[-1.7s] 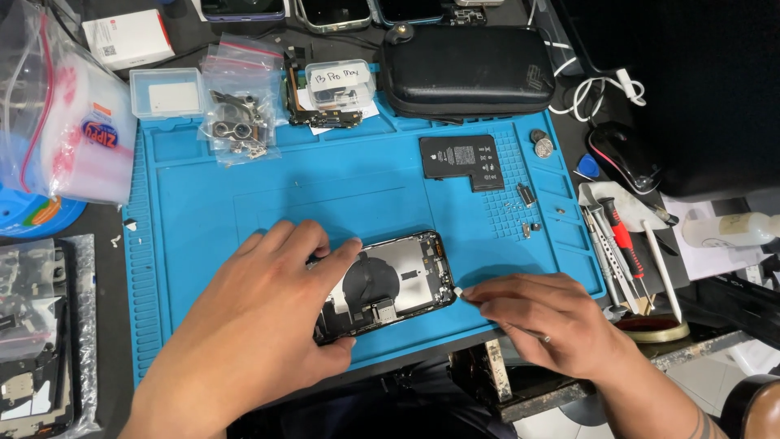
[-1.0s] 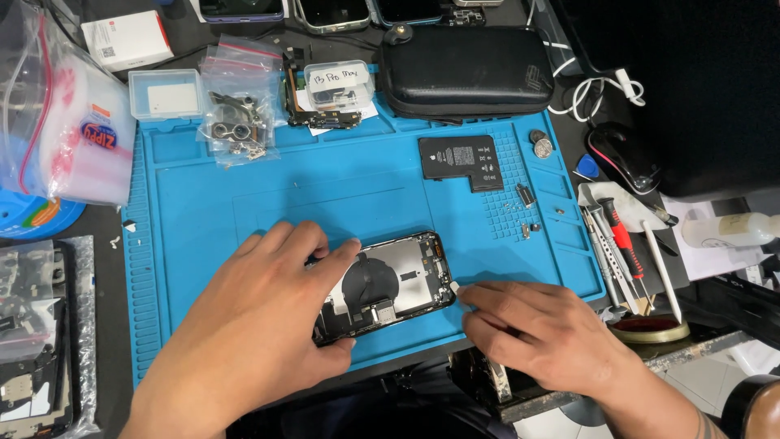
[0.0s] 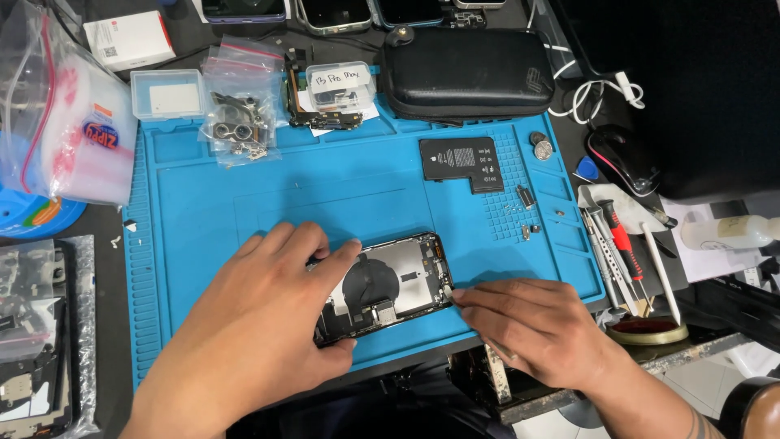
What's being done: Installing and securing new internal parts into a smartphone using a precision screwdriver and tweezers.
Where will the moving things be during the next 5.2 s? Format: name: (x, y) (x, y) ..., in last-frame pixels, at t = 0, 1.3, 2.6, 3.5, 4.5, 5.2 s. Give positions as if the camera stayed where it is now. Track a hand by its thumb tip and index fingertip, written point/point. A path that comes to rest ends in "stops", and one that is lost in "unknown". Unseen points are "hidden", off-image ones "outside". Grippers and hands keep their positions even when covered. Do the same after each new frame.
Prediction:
left hand: (346, 348)/(356, 250) (400, 345)/(433, 290) (385, 327)/(434, 287) (384, 330)/(432, 291) (388, 326)/(431, 290) (399, 337)/(434, 293)
right hand: (477, 333)/(465, 316) (475, 319)/(469, 309) (477, 322)/(468, 311) (474, 317)/(468, 309) (477, 313)/(470, 307) (484, 316)/(475, 310)

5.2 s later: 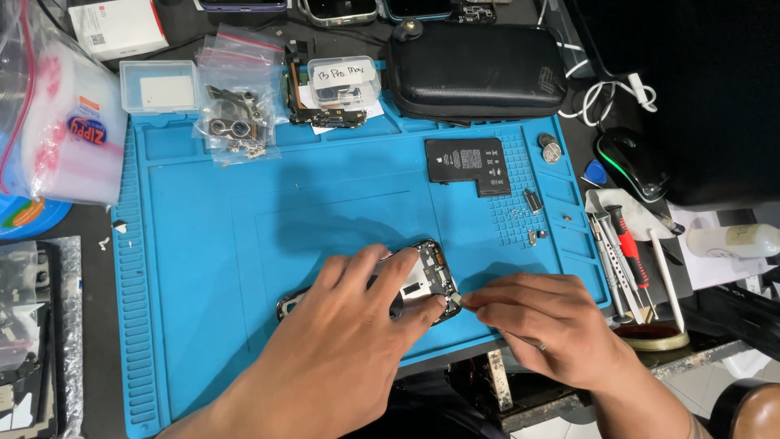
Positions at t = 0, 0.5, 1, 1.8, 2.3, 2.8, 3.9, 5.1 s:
right hand: (492, 324)/(481, 317) (488, 318)/(479, 314) (482, 333)/(472, 317) (481, 321)/(476, 315) (489, 345)/(474, 325) (484, 344)/(476, 328) (478, 323)/(473, 318) (479, 328)/(471, 320)

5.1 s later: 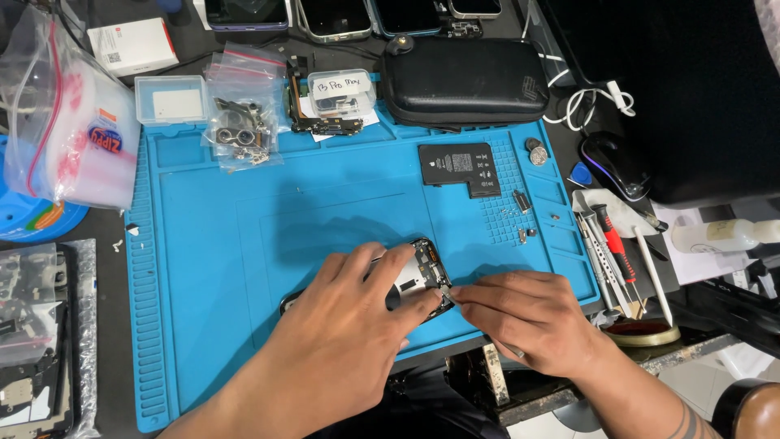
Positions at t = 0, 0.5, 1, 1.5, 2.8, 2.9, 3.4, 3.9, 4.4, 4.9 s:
red and black precision screwdriver: (614, 243) (614, 243) (614, 243) (614, 243) (697, 218) (708, 220) (480, 262) (473, 256) (463, 252) (462, 250)
thin flat metal pry tool: (494, 323) (533, 311) (546, 314) (584, 279) (568, 255) (568, 255) (568, 255) (568, 255) hidden hidden
left hand: (396, 325)/(432, 289) (400, 337)/(446, 287) (399, 338)/(434, 297) (401, 335)/(436, 296) (342, 360)/(356, 242) (338, 362)/(354, 249) (337, 351)/(363, 252) (335, 347)/(359, 258) (336, 350)/(362, 257) (337, 353)/(365, 252)
right hand: (471, 318)/(464, 310) (511, 306)/(507, 304) (529, 317)/(522, 309) (568, 287)/(564, 278) (665, 248)/(718, 164) (663, 232)/(684, 216) (476, 285)/(514, 246) (473, 278)/(506, 238) (465, 270)/(480, 247) (478, 264)/(484, 242)

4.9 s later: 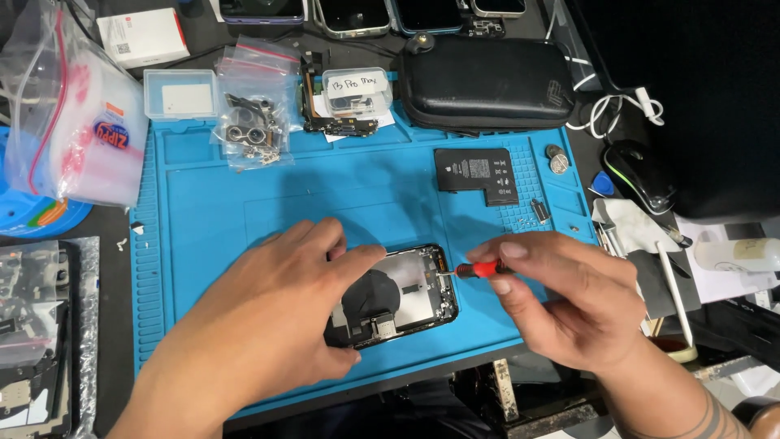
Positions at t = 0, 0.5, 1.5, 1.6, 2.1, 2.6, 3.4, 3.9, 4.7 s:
right hand: (499, 282)/(507, 259) (505, 283)/(508, 259) (506, 288)/(514, 264) (511, 286)/(512, 262) (508, 287)/(517, 260) (503, 296)/(516, 262) (498, 290)/(524, 258) (502, 290)/(520, 259) (494, 296)/(517, 264)

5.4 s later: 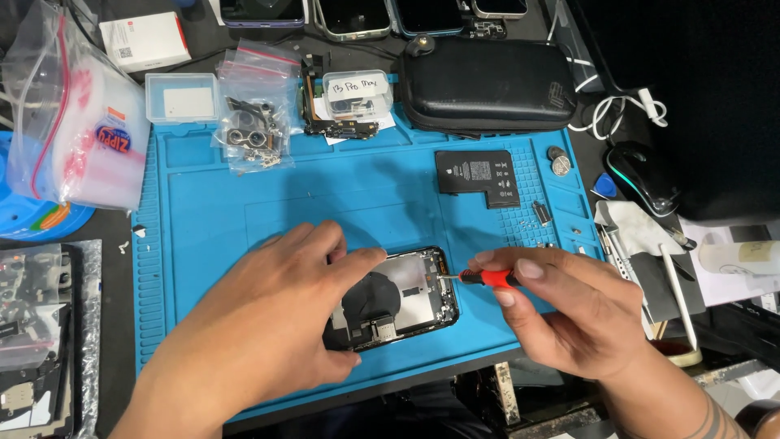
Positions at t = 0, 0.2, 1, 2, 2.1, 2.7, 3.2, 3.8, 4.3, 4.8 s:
red and black precision screwdriver: (494, 278) (494, 278) (491, 280) (509, 273) (509, 273) (512, 275) (502, 294) (496, 307) (489, 298) (488, 299)
right hand: (502, 292)/(521, 267) (504, 291)/(521, 266) (489, 297)/(525, 273) (501, 292)/(556, 261) (502, 292)/(556, 260) (504, 291)/(559, 261) (501, 308)/(529, 284) (486, 326)/(515, 308) (489, 322)/(511, 296) (495, 311)/(504, 292)

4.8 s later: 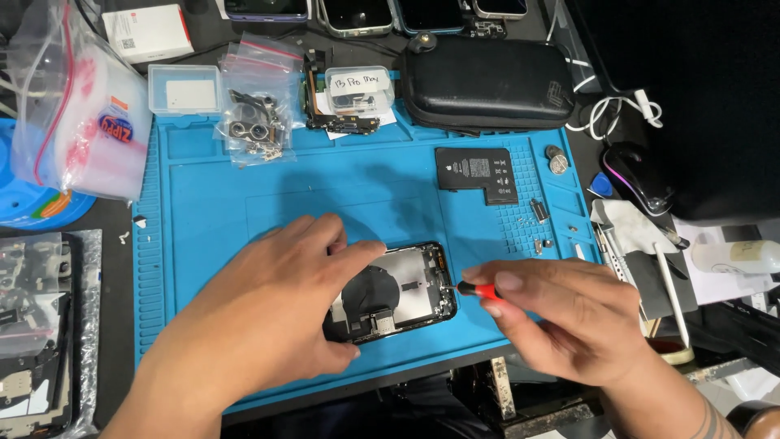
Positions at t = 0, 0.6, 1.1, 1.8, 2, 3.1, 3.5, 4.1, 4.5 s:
right hand: (494, 303)/(503, 284) (507, 303)/(514, 283) (508, 300)/(516, 280) (511, 303)/(522, 274) (504, 315)/(519, 279) (509, 306)/(515, 289) (511, 301)/(521, 282) (507, 299)/(526, 279) (510, 300)/(524, 286)

